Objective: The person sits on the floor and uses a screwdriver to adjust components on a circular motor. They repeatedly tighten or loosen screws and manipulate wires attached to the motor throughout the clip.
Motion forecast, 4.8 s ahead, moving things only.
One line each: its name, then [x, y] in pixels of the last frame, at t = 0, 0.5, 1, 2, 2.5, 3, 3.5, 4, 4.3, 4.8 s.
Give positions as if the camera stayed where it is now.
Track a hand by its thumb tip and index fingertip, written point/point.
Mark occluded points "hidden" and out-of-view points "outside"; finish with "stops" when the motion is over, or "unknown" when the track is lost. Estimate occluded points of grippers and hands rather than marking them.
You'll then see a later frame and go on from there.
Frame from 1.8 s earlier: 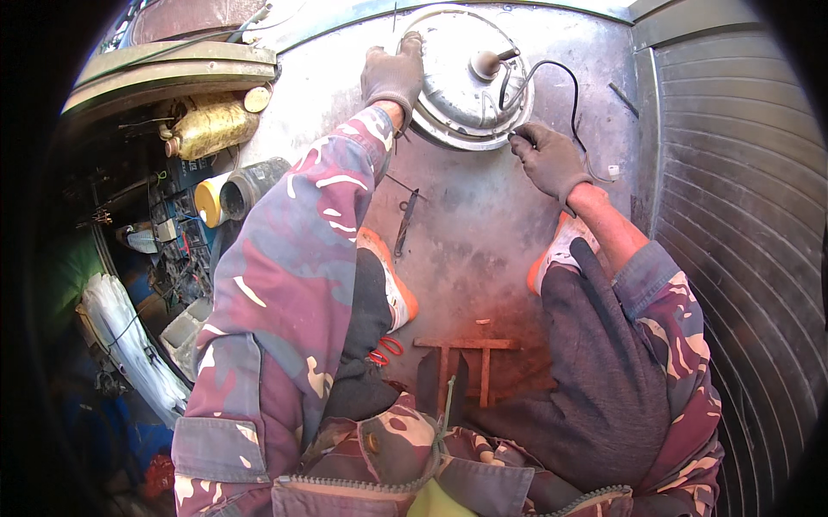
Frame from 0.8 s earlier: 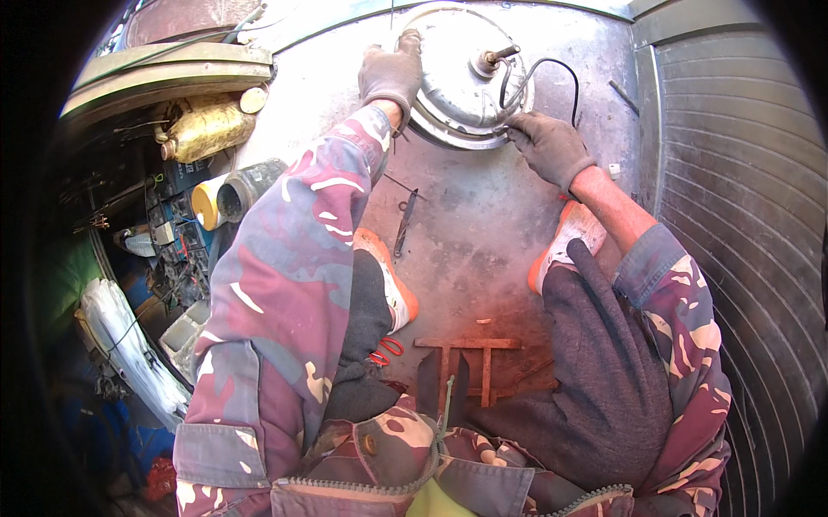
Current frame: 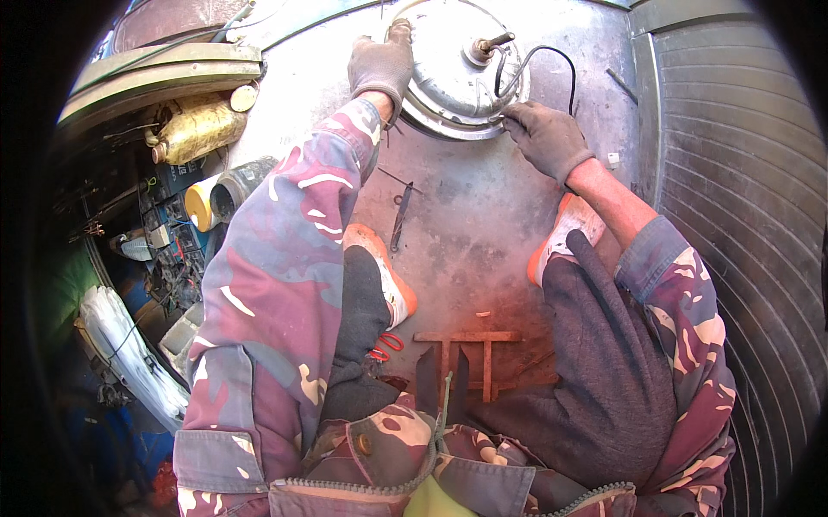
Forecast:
small metal hex key: [498, 118] [496, 118] [495, 118] [497, 126] [493, 155] [494, 159] [492, 158] [500, 157] [496, 157] [508, 153]
left hand: [405, 25]/[369, 46] [404, 23]/[368, 46] [403, 25]/[370, 47] [404, 27]/[367, 47] [404, 31]/[369, 47] [401, 30]/[390, 46] [403, 36]/[376, 54] [397, 53]/[380, 66] [401, 29]/[385, 41] [391, 25]/[383, 44]
right hand: [509, 122]/[505, 112] [506, 124]/[505, 113] [505, 126]/[510, 117] [502, 126]/[515, 127] [489, 127]/[488, 156] [490, 127]/[488, 154] [490, 126]/[487, 153] [494, 131]/[494, 148] [493, 132]/[498, 141] [504, 127]/[504, 138]

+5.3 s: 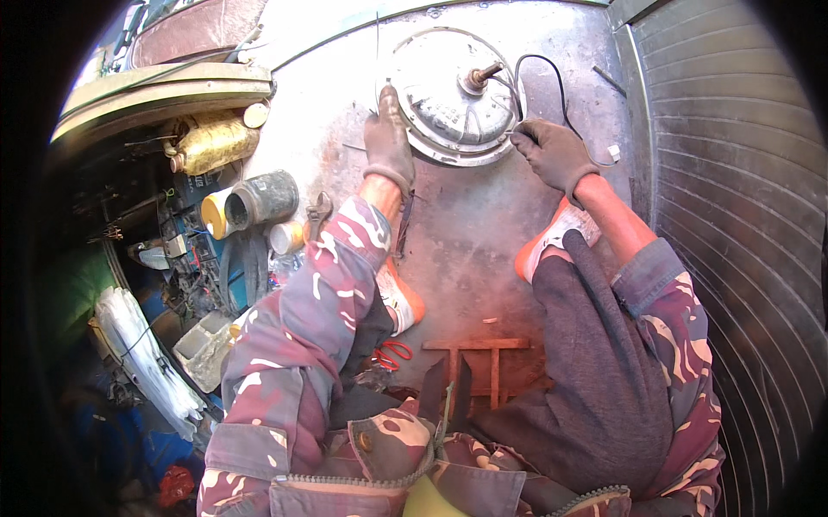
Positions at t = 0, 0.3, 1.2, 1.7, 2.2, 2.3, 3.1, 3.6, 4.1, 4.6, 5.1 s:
small metal hex key: [510, 132] [511, 139] [507, 137] [509, 138] [508, 138] [508, 138] [505, 154] [503, 164] [513, 154] [494, 141] [515, 134]
left hand: [390, 86]/[393, 98] [395, 64]/[377, 85] stops
right hand: [514, 136]/[520, 134] [514, 143]/[520, 139] [511, 141]/[514, 135] [517, 139]/[520, 133] [519, 139]/[524, 136] [519, 140]/[523, 136] [513, 144]/[518, 142] [501, 139]/[515, 144] [510, 169]/[512, 133] [498, 147]/[519, 141] [513, 123]/[518, 143]

